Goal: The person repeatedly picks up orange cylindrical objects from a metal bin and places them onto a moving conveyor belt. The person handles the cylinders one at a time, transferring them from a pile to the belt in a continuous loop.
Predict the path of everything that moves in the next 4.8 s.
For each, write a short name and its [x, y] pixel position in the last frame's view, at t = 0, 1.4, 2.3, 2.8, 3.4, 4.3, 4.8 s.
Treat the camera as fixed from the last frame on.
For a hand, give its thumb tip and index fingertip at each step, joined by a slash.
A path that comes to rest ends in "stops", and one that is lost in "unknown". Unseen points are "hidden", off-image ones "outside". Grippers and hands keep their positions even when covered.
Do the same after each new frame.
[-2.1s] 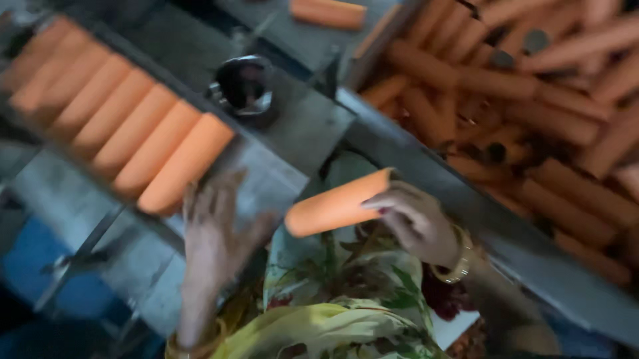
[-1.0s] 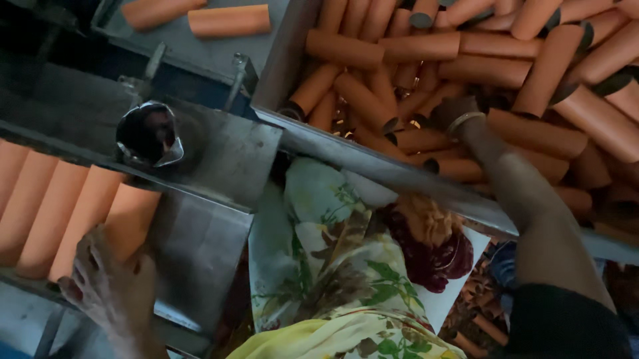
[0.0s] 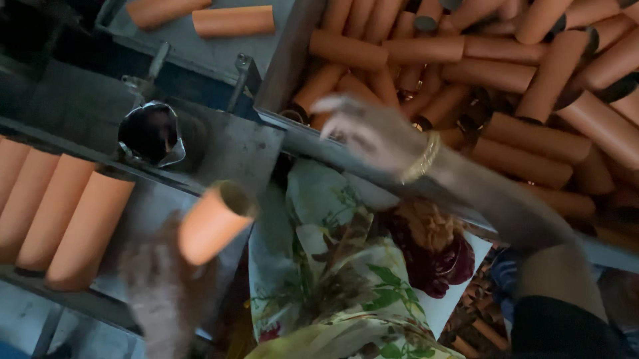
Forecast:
orange cardboard tube: [215, 222] [87, 222] [41, 228] stops
orange cardboard tube: hidden [344, 60] [113, 280] [49, 273] [60, 234] stops
orange cardboard tube: hidden [340, 90] [199, 251] [145, 233] [131, 238] [88, 229] [88, 229]
orange cardboard tube: hidden hidden hidden hidden [414, 77] [149, 229] [133, 228]
orange cardboard tube: hidden hidden hidden hidden [373, 135] [375, 132] [388, 75]
left hand: [210, 249]/[177, 218] [142, 251]/[95, 245] [184, 276]/[115, 248] [166, 260]/[104, 236] [158, 260]/[104, 248] [172, 264]/[117, 230] [178, 256]/[128, 226]
right hand: [350, 141]/[335, 137] [383, 74]/[369, 64] [246, 185]/[212, 194] [278, 120]/[261, 113] [442, 81]/[434, 68] [413, 115]/[400, 102] [429, 68]/[429, 61]

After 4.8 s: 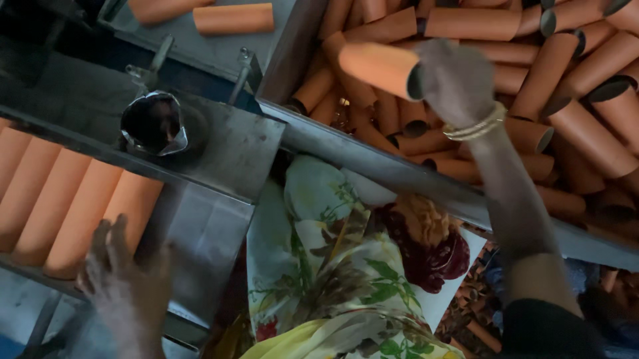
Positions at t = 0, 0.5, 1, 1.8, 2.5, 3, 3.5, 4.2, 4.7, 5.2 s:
orange cardboard tube: [126, 219] [71, 222] [71, 222] [71, 222] [71, 222] [71, 222] [71, 222] hidden hidden hidden
orange cardboard tube: [379, 69] [271, 207] [122, 221] [127, 217] [91, 229] [41, 219] stops
orange cardboard tube: hidden hidden hidden hidden [428, 30] [132, 216] [100, 244] [89, 226] [73, 222] [73, 222]
orange cardboard tube: hidden hidden hidden hidden [405, 66] [170, 268] [159, 249] [146, 230] [103, 233] [103, 233]
orange cardboard tube: hidden hidden hidden hidden hidden hidden hidden [442, 88] [317, 111] [147, 229]
left hand: [171, 248]/[121, 218] [245, 244]/[225, 208] [137, 258]/[87, 233] [141, 247]/[97, 233] [137, 247]/[88, 232] [109, 277]/[65, 257] [186, 255]/[130, 221] [156, 260]/[107, 232] [237, 244]/[188, 210] [168, 263]/[114, 228]
right hand: [419, 62]/[419, 55] [333, 150]/[321, 138] [402, 118]/[394, 107] [393, 75]/[390, 65] [453, 53]/[441, 39] [277, 173]/[253, 163] [214, 196]/[188, 191] [467, 93]/[471, 82] [358, 129]/[365, 78] [406, 105]/[404, 87]

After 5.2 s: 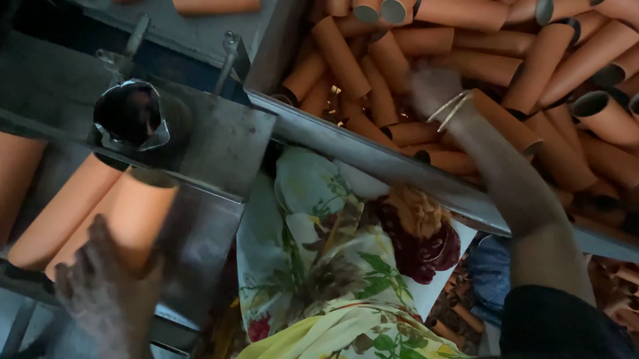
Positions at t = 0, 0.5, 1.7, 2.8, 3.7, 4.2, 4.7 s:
orange cardboard tube: [140, 216] [131, 213] [78, 221] stops
orange cardboard tube: hidden [445, 90] [134, 221] [127, 219] [76, 220] stops
orange cardboard tube: hidden hidden hidden [447, 123] [194, 210] [122, 211] [21, 209]
orange cardboard tube: hidden hidden hidden hidden hidden [434, 96] [256, 169]
left hand: [159, 254]/[101, 216] [129, 252]/[88, 226] [150, 261]/[101, 235] [147, 249]/[102, 234] [206, 245]/[157, 205] [143, 249]/[94, 227] [256, 239]/[196, 199]
right hand: [405, 95]/[403, 76] [468, 69]/[472, 65] [515, 149]/[519, 120] [463, 89]/[458, 71] [363, 119]/[343, 107] [435, 88]/[439, 82] [351, 164]/[351, 150]

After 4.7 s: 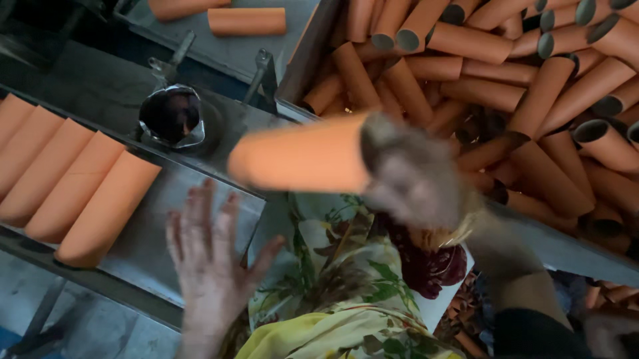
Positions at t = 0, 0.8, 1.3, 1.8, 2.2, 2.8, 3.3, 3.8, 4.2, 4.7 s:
orange cardboard tube: [305, 155] [138, 202] [108, 204] [88, 181] [88, 181] [88, 181] [88, 181] hidden hidden hidden
orange cardboard tube: hidden hidden hidden [321, 119] [288, 224] [126, 199] [91, 205] [60, 189] stops
orange cardboard tube: hidden hidden hidden [393, 71] [393, 71] [397, 91] [393, 57] [220, 190] [118, 198] [99, 203]
left hand: [271, 240]/[221, 196] [158, 239]/[117, 213] [164, 232]/[118, 208] [276, 232]/[228, 181] [270, 244]/[237, 190] [137, 234]/[90, 204] [194, 221]/[138, 188] [212, 233]/[180, 192] [126, 241]/[84, 219] [180, 221]/[118, 184]
right hand: [369, 170]/[368, 158] [383, 99]/[378, 83] [403, 91]/[396, 80] [367, 155]/[372, 156] [340, 233]/[336, 231] [403, 122]/[393, 105] [442, 77]/[430, 53] [374, 108]/[367, 96] [434, 95]/[438, 87] [424, 86]/[433, 77]

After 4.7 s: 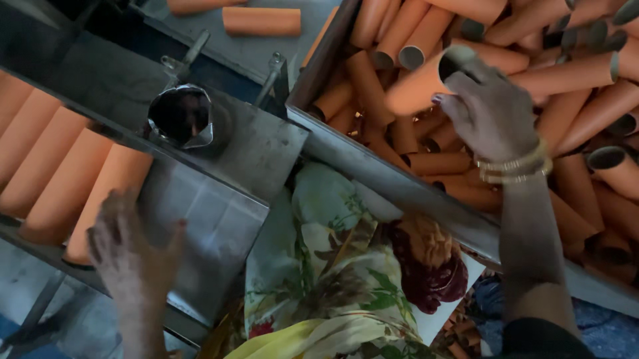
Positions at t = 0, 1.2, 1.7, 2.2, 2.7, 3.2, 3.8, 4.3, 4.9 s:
orange cardboard tube: [109, 204] [48, 191] [48, 191] [48, 191] hidden hidden hidden hidden hidden
orange cardboard tube: [427, 83] [123, 197] [91, 197] [66, 189] [66, 189] [66, 189] [66, 189] hidden hidden
orange cardboard tube: hidden [410, 24] [398, 28] [115, 227] [108, 202] [72, 188] [72, 188] [72, 188] hidden
orange cardboard tube: hidden hidden [396, 91] [153, 249] [151, 213] [118, 200] [89, 195] stops
orange cardboard tube: hidden hidden hidden hidden [372, 95] [372, 95] [309, 118] [151, 213] [116, 200]
left hand: [187, 225]/[128, 185] [152, 228]/[99, 198] [143, 219]/[94, 202] [158, 256]/[95, 234] [165, 234]/[112, 203] [160, 235]/[112, 213] [227, 233]/[175, 200] [167, 243]/[117, 211] [150, 230]/[99, 210]
right hand: [440, 103]/[449, 94] [411, 50]/[408, 41] [470, 55]/[468, 55] [207, 170]/[186, 161] [282, 113]/[275, 101] [416, 95]/[410, 81] [382, 97]/[370, 86] [365, 92]/[354, 66] [367, 107]/[364, 97]

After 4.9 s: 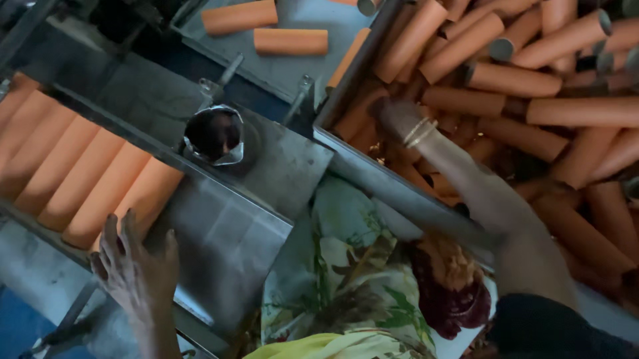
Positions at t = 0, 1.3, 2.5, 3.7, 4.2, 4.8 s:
orange cardboard tube: [143, 205] [120, 206] hidden hidden hidden hidden
orange cardboard tube: [361, 115] [159, 220] [133, 214] hidden hidden hidden
orange cardboard tube: hidden [568, 211] [196, 240] [156, 223] [175, 222] [175, 222]
orange cardboard tube: hidden hidden hidden [591, 211] [599, 168] [214, 226]
left hand: [172, 235]/[128, 215] [158, 264]/[125, 239] [180, 264]/[151, 238] [154, 262]/[128, 248] [212, 257]/[179, 234] [228, 261]/[204, 219]
right hand: [386, 118]/[383, 108] [608, 222]/[615, 197] [499, 213]/[508, 185] [587, 172]/[613, 160] [600, 173]/[623, 168] [534, 167]/[554, 132]

